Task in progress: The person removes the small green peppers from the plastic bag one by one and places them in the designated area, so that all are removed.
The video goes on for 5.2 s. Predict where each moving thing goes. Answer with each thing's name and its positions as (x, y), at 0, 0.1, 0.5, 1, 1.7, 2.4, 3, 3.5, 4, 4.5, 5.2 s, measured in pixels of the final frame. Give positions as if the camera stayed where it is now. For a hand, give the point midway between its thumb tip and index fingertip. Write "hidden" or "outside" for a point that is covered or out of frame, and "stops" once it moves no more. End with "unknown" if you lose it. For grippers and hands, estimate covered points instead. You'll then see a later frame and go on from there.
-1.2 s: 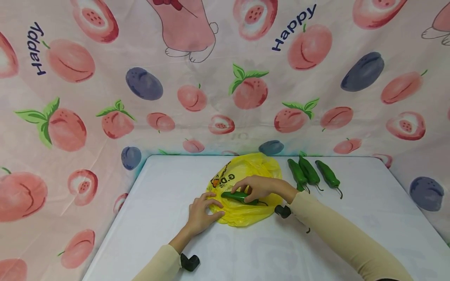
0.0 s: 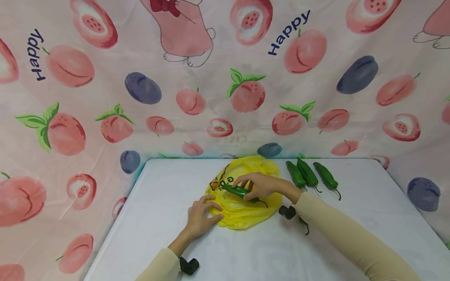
small green pepper: (241, 193) (241, 191) (243, 189) (251, 185) (269, 182) (286, 182) (307, 189) (325, 197) (329, 201) (327, 204) (322, 206)
right hand: (239, 194) (239, 192) (240, 189) (249, 186) (267, 182) (285, 182) (303, 186) (321, 193) (325, 195) (324, 197) (321, 199)

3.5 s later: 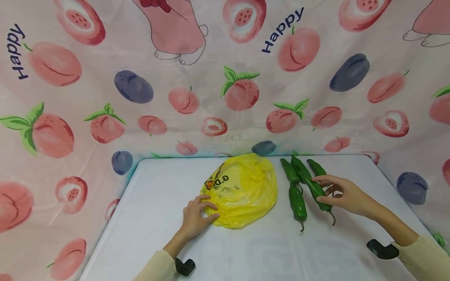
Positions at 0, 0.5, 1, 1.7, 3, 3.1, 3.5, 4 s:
small green pepper: (319, 194) (322, 197) (321, 200) (316, 203) stops
right hand: (315, 190) (319, 192) (318, 193) (315, 196) (311, 197) stops

